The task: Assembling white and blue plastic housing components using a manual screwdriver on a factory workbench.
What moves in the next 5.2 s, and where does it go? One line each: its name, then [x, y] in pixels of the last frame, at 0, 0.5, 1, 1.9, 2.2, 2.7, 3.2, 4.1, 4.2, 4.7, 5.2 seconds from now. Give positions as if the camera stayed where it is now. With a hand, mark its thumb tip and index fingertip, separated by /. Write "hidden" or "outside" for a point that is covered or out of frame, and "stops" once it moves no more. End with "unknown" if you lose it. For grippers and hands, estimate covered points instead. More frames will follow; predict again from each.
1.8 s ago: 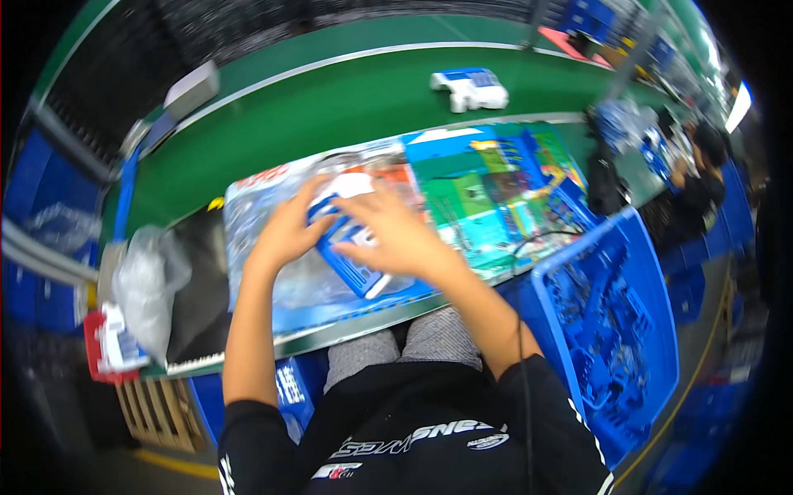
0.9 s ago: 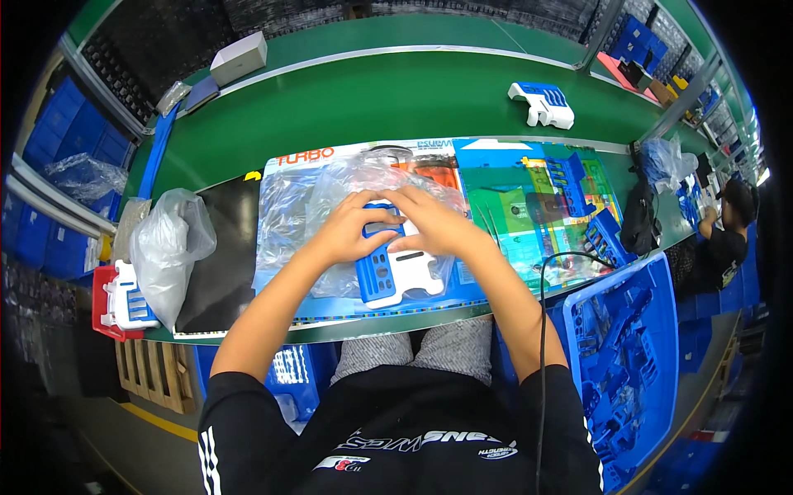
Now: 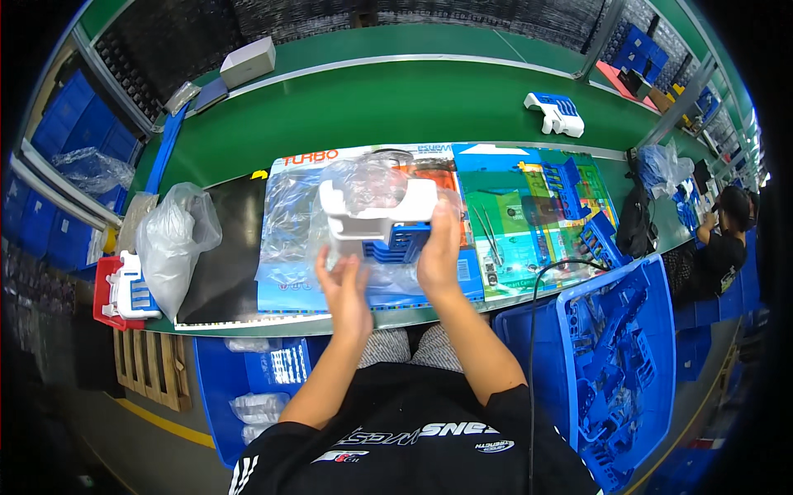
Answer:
white and blue plastic housing assembly: [379, 223] [404, 225] [399, 222] [408, 221] [412, 207] [429, 214] [421, 229] [413, 228] [418, 220] [422, 221] [430, 219]
thin metal hand tool: [486, 231] [498, 237] [459, 165] [442, 206] [426, 202] [442, 199] [441, 202] [444, 195] [482, 191] hidden hidden
left hand: [354, 260]/[327, 249] [412, 235]/[412, 201] [413, 229]/[407, 195] [420, 226]/[413, 194] [423, 222]/[409, 195] [439, 212]/[427, 202] [436, 205]/[425, 197] [433, 213]/[419, 205] [444, 219]/[430, 205] [442, 233]/[432, 214] [443, 239]/[435, 212]
right hand: [439, 202]/[418, 205] [486, 220]/[500, 217] [480, 150]/[459, 153] [487, 193]/[461, 211] [468, 171]/[456, 192] [484, 157]/[470, 184] [485, 147]/[471, 177] [494, 143]/[474, 176] [544, 152]/[515, 179] [459, 209]/[455, 198] [476, 211]/[474, 190]

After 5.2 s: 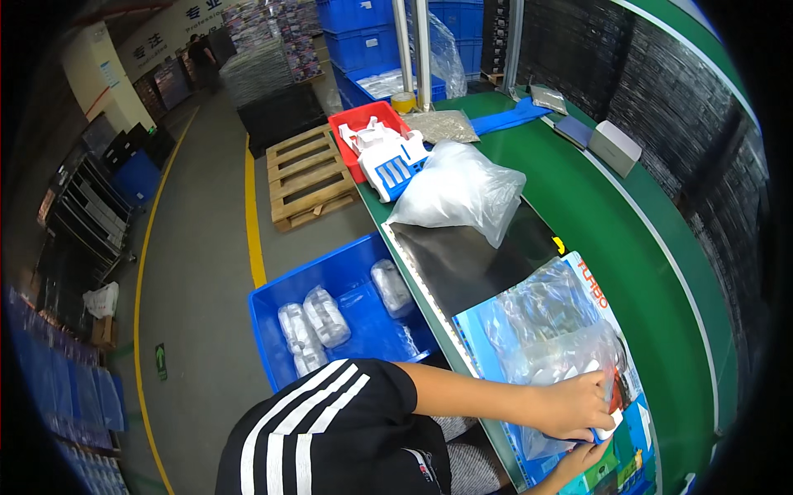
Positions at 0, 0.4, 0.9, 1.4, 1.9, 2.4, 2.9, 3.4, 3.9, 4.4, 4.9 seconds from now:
white and blue plastic housing assembly: [595, 423] [595, 425] [595, 420] [632, 372] [648, 326] [664, 345] stops
clear plastic packaging bag: [392, 288] [392, 288] [392, 288] [392, 288] [392, 288] [392, 288] [392, 288] [392, 288] [392, 288] [371, 292] [349, 296]
left hand: [583, 443]/[603, 427] [580, 446]/[599, 431] [585, 437]/[599, 426] [649, 340]/[664, 310] [640, 289]/[641, 292] [602, 261]/[606, 259] [434, 172]/[431, 152] [359, 173]/[363, 171] [357, 303]/[352, 297] [420, 279]/[421, 278] [349, 280]/[359, 282]
right hand: [594, 438]/[610, 426] [612, 443]/[613, 422] [593, 435]/[609, 416] [602, 434]/[606, 431] [577, 431]/[583, 428] [588, 426]/[592, 420] [597, 434]/[603, 430] [594, 437]/[599, 436] [596, 442]/[603, 442] [585, 437]/[592, 437] [589, 435]/[598, 436]

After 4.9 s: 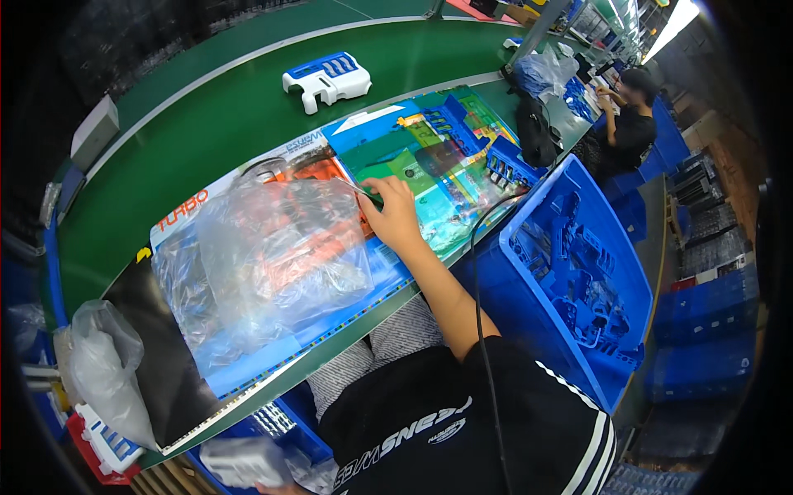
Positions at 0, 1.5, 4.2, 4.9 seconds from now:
clear plastic packaging bag: [248, 462] [343, 260] [276, 245] [264, 229]
white plastic housing shell: hidden [368, 222] [190, 384] [283, 343]
white plastic housing shell: hidden hidden [163, 355] [243, 381]
left hand: [234, 458]/[234, 444] [278, 325]/[250, 311] [179, 430]/[173, 384] [240, 407]/[234, 339]
right hand: [361, 199]/[365, 186] [415, 276]/[388, 218] [255, 278]/[240, 242] [313, 279]/[270, 281]

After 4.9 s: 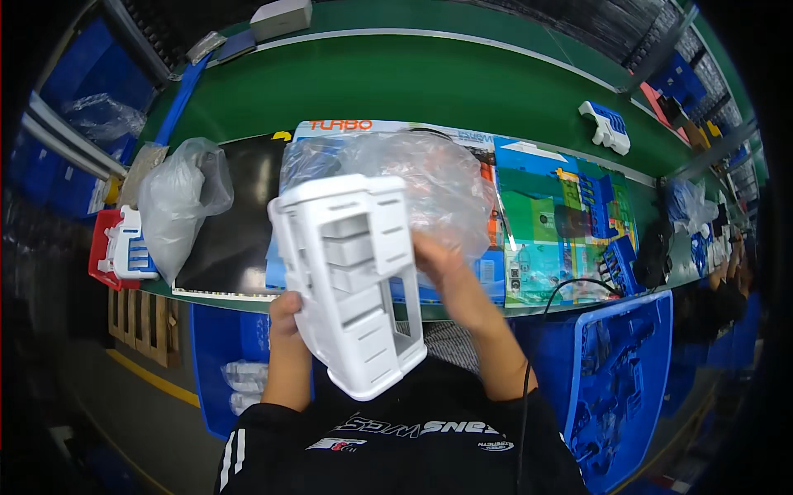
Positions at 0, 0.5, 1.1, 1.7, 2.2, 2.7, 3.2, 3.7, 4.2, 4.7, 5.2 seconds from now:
white plastic housing shell: [369, 278] [406, 243] [450, 224] [449, 220] [436, 216] [439, 212] [434, 210] [436, 208] [440, 207] [437, 207] [432, 199]
white plastic housing shell: [310, 285] [360, 227] [317, 203] [301, 206] stops
blue slotted plastic panel: [596, 204] [596, 204] [596, 204] [596, 204] [580, 198] [528, 221] [455, 225] [436, 221] [443, 226] [440, 223] [430, 221]
left hand: [289, 302]/[325, 250] [394, 312]/[359, 229] [289, 244]/[327, 178] [409, 260]/[428, 239] [402, 252]/[389, 214] [403, 244]/[388, 202] [391, 226]/[386, 202] [401, 236]/[392, 205] [401, 235]/[388, 202] [395, 238]/[382, 207] [415, 214]/[410, 187]
right hand: [436, 245]/[393, 225] [420, 252]/[418, 216] [423, 259]/[430, 234] [565, 220]/[593, 217] [555, 190]/[567, 186] [540, 198]/[563, 188] [451, 247]/[459, 194] [415, 251]/[399, 204] [462, 253]/[487, 206] [467, 259]/[481, 212] [421, 242]/[424, 189]

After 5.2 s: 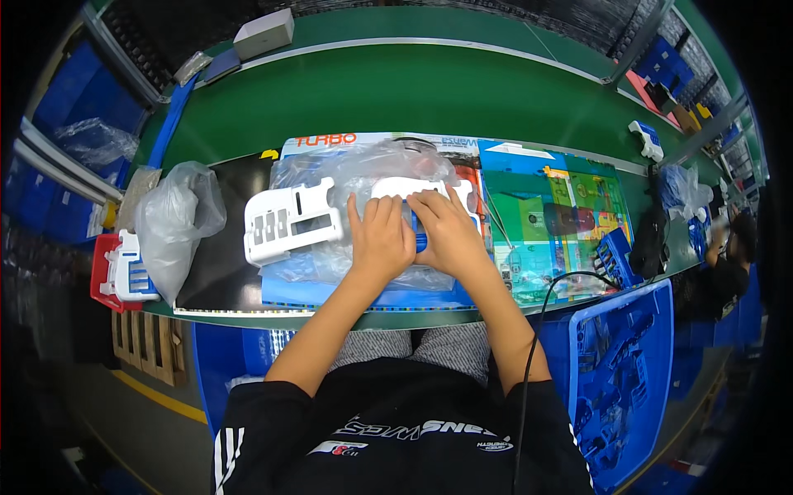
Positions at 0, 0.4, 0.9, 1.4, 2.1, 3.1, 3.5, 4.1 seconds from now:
thin metal hand tool: [497, 218] [497, 218] [497, 218] [497, 218] hidden hidden [491, 210] [519, 171]
white plastic housing shell: [421, 208] [434, 202] [420, 252] [422, 253] [431, 235] [430, 236] [436, 222] [438, 209]
blue slotted plastic panel: [419, 230] [416, 223] [395, 256] [396, 255] [398, 244] [438, 265] [449, 251] [453, 233]
left hand: [405, 223]/[399, 197] [412, 207]/[395, 165] [411, 233]/[426, 213] [412, 239]/[425, 221] [407, 222]/[397, 173] [427, 276]/[431, 235] [449, 252]/[448, 217] [456, 238]/[450, 207]
right hand: [413, 251]/[412, 199] [409, 249]/[419, 187] [424, 247]/[434, 216] [415, 253]/[430, 206] [477, 210]/[469, 173] [460, 177]/[437, 206] [480, 201]/[497, 196] [544, 155]/[510, 164]

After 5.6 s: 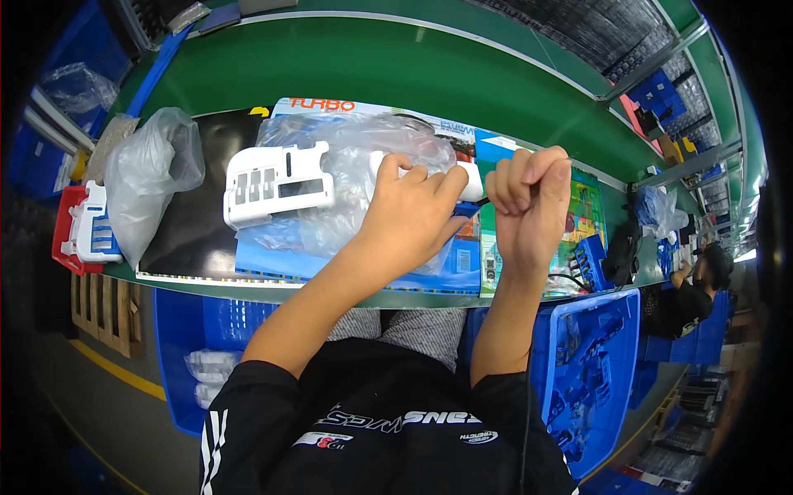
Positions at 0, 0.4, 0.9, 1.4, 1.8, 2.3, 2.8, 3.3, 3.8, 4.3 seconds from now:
thin metal hand tool: [523, 186] [506, 190] [517, 177] [508, 190] [503, 200] [510, 210] [492, 200] [502, 215] hidden hidden
white plastic housing shell: [434, 186] [435, 184] [435, 184] [432, 181] [432, 184] [437, 192] [444, 209] [432, 221] [440, 219] [434, 203]
blue slotted plastic panel: [461, 210] [462, 210] [463, 209] [456, 204] [455, 210] [448, 226] [451, 234] [433, 249] [436, 246] [430, 237]
left hand: [460, 221]/[455, 187] [459, 219]/[452, 188] [455, 220]/[456, 186] [462, 213]/[461, 180] [465, 212]/[467, 185] [460, 212]/[467, 186] [449, 242]/[467, 212] [427, 251]/[418, 223] [427, 247]/[421, 219] [420, 218]/[404, 199]
right hand: [570, 161]/[533, 181] [559, 159]/[538, 183] [574, 146]/[539, 178] [572, 175]/[527, 200] [563, 195]/[516, 211] [580, 217]/[529, 219] [490, 192]/[484, 188] [462, 222]/[429, 211] [440, 252]/[466, 203] [447, 238]/[472, 188]

